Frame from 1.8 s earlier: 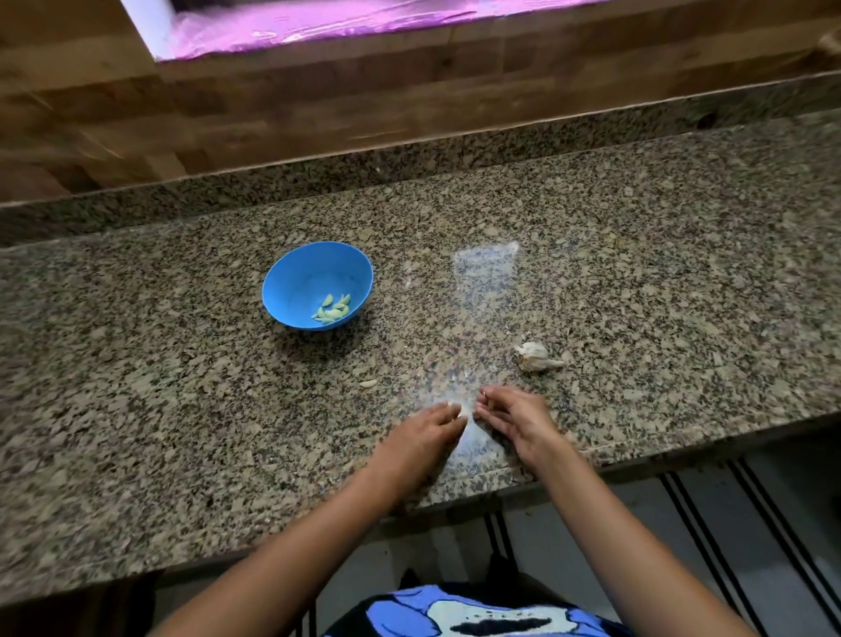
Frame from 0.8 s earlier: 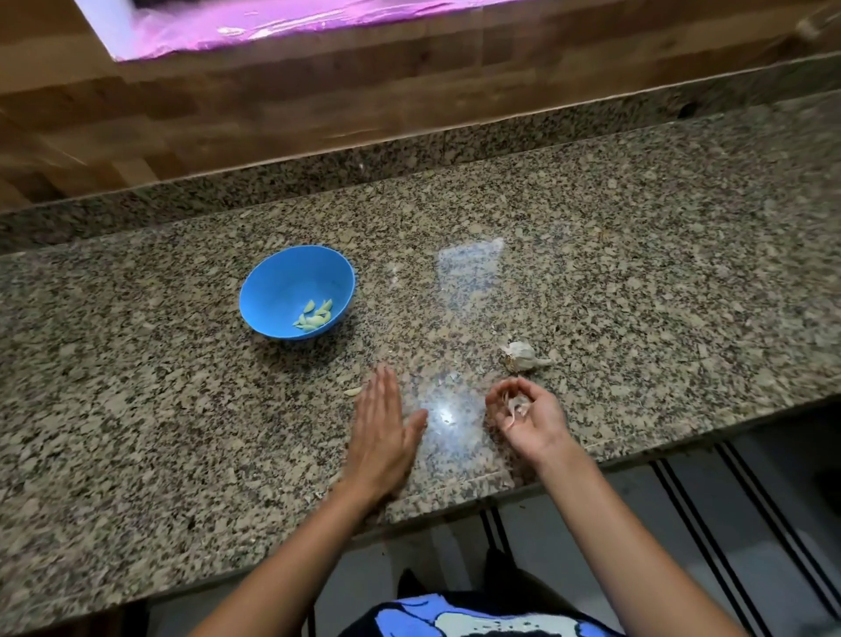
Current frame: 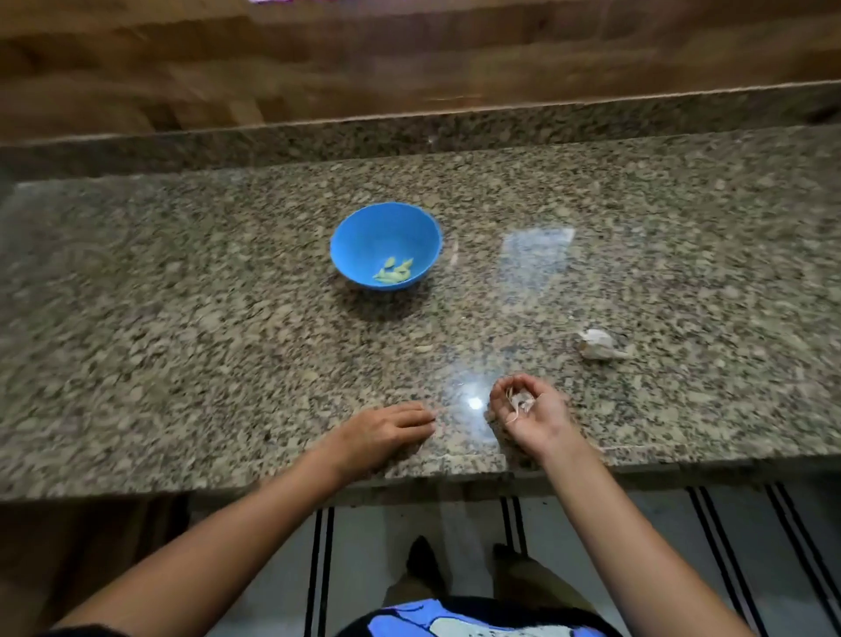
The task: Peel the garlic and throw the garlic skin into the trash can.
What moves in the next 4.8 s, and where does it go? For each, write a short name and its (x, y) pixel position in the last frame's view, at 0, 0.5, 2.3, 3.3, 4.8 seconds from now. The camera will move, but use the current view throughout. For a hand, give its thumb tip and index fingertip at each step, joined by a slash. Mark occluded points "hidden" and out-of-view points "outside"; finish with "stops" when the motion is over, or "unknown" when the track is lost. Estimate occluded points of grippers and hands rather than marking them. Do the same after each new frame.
garlic bulb: (598, 344) (598, 344) hidden hidden (539, 314)
bunch of garlic skins: (522, 402) (439, 435) hidden hidden hidden
left hand: (411, 435)/(434, 429) (342, 441)/(343, 433) outside outside (537, 313)/(537, 296)
right hand: (510, 377)/(516, 380) (422, 411)/(425, 417) outside outside (548, 312)/(537, 292)

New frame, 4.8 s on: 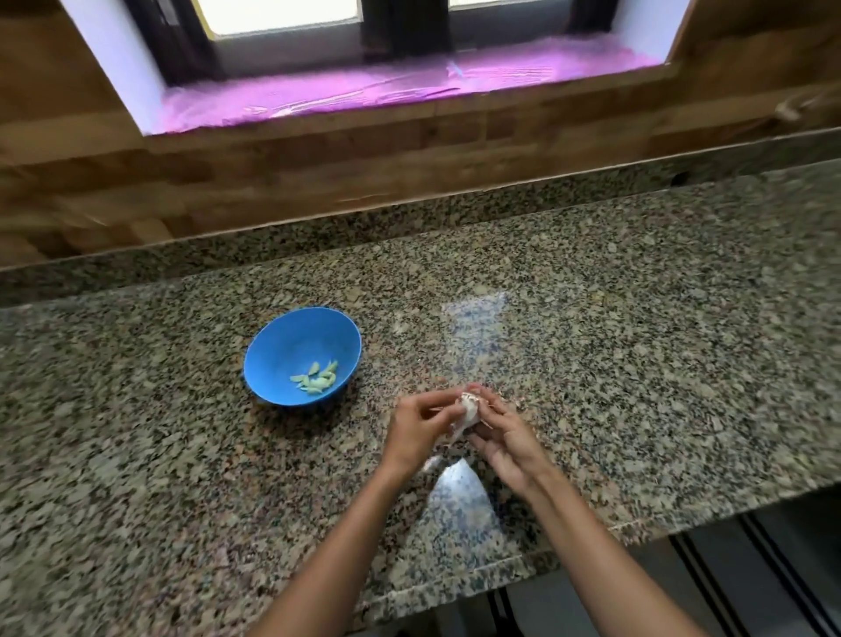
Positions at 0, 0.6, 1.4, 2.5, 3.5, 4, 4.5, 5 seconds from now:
garlic bulb: (467, 410) (463, 420) (517, 423) stops
left hand: (464, 409)/(463, 389) (461, 426)/(461, 402) (416, 419)/(417, 427) (422, 435)/(425, 443) (430, 450)/(430, 445) (423, 445)/(426, 432) (429, 440)/(430, 429) (416, 446)/(418, 434)
right hand: (476, 405)/(463, 384) (470, 398)/(452, 396) (454, 439)/(459, 390) (431, 427)/(433, 452) (440, 436)/(445, 449) (438, 440)/(430, 446) (435, 433)/(431, 439) (440, 439)/(436, 425)

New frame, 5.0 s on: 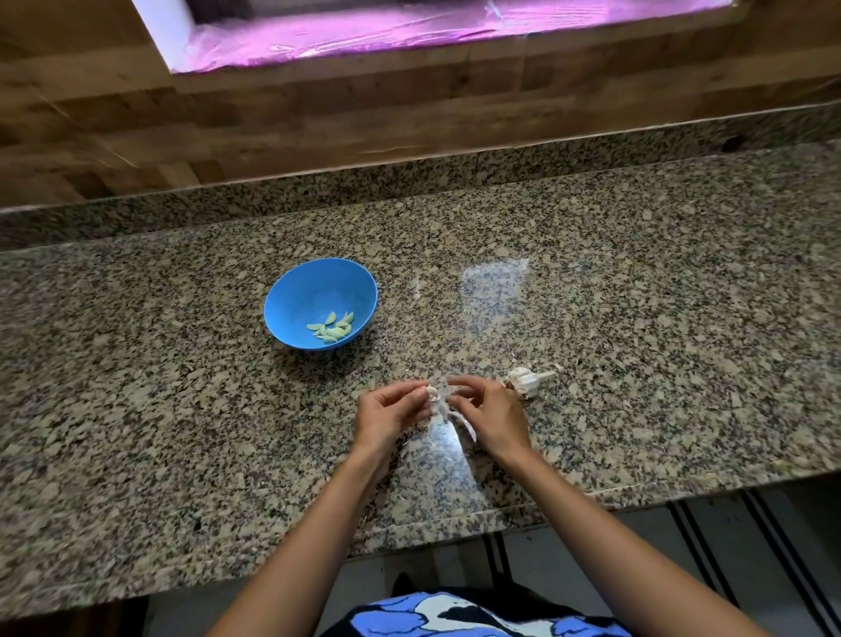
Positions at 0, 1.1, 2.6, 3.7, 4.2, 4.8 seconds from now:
bunch of garlic skins: (447, 412) (440, 401) outside hidden hidden hidden
left hand: (425, 396)/(427, 385) (425, 392)/(421, 362) outside outside outside outside
right hand: (449, 392)/(446, 379) (485, 401)/(475, 421) outside outside outside outside

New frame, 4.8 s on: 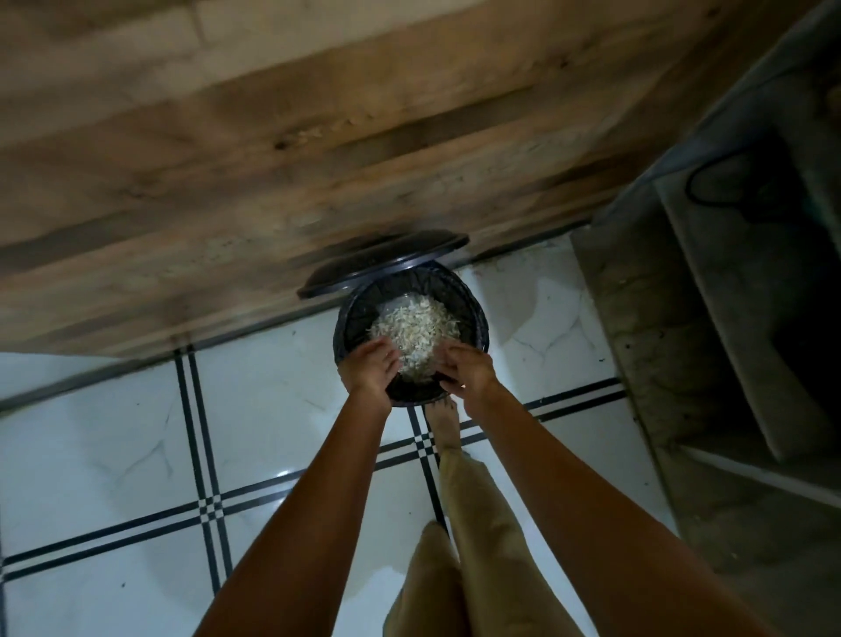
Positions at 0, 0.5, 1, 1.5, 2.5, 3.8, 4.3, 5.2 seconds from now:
left hand: (389, 354)/(389, 345) outside unknown
right hand: (450, 351)/(436, 347) outside unknown

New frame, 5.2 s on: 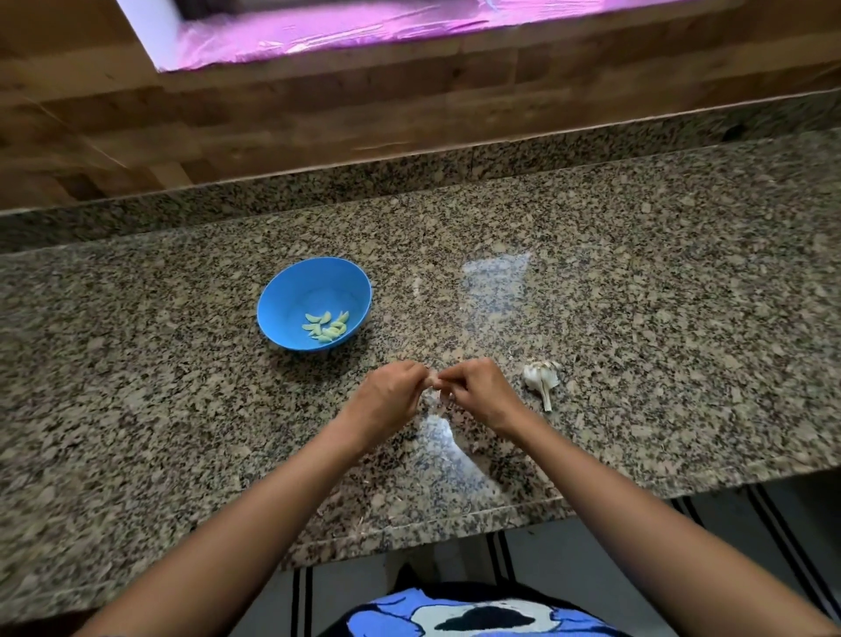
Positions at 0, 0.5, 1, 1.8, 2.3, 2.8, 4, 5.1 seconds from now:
garlic clove: (432, 381) (426, 386) (428, 382) (430, 393) (428, 394) hidden (436, 384) (440, 397)
left hand: (429, 377)/(424, 384) (415, 383)/(416, 396) (424, 384)/(431, 391) (421, 393)/(426, 400) (423, 388)/(425, 393) (432, 378)/(436, 388) (429, 387)/(434, 398) (436, 401)/(437, 386)
right hand: (436, 383)/(433, 384) (429, 387)/(428, 404) (439, 378)/(438, 388) (440, 392)/(443, 395) (429, 391)/(430, 406) (436, 390)/(429, 393) (443, 377)/(443, 388) (434, 400)/(433, 414)

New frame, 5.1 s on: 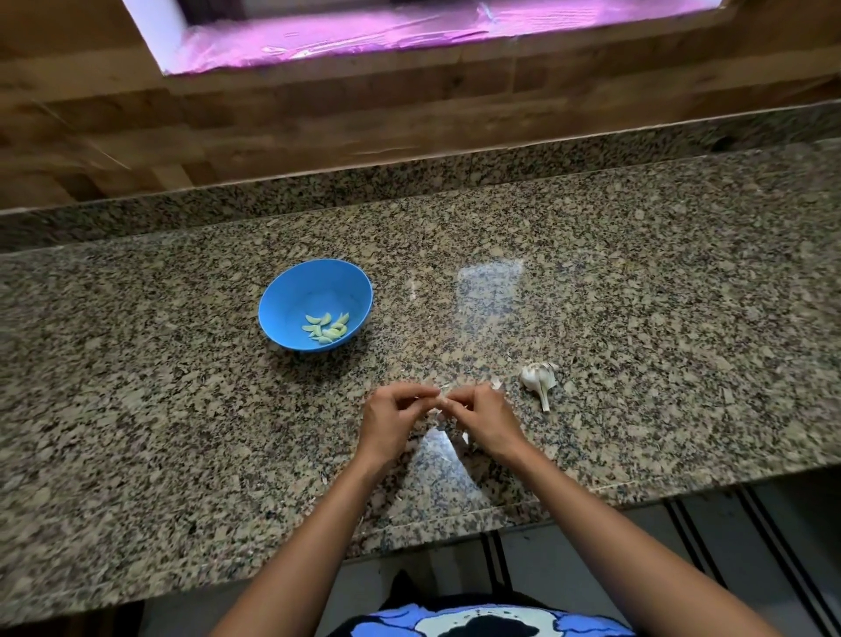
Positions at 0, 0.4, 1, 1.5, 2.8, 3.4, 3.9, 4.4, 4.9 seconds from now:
garlic clove: (440, 397) (436, 397) (396, 390) (366, 385) hidden hidden hidden hidden hidden
bunch of garlic skins: (439, 418) (439, 418) (491, 391) (516, 430) outside hidden outside outside hidden
left hand: (437, 401)/(437, 386) (432, 399)/(428, 381) (479, 395)/(452, 358) (482, 458)/(499, 434) outside outside outside outside outside
right hand: (434, 400)/(434, 414) (438, 408)/(429, 413) (520, 420)/(511, 426) (514, 417)/(506, 425) outside outside outside outside outside

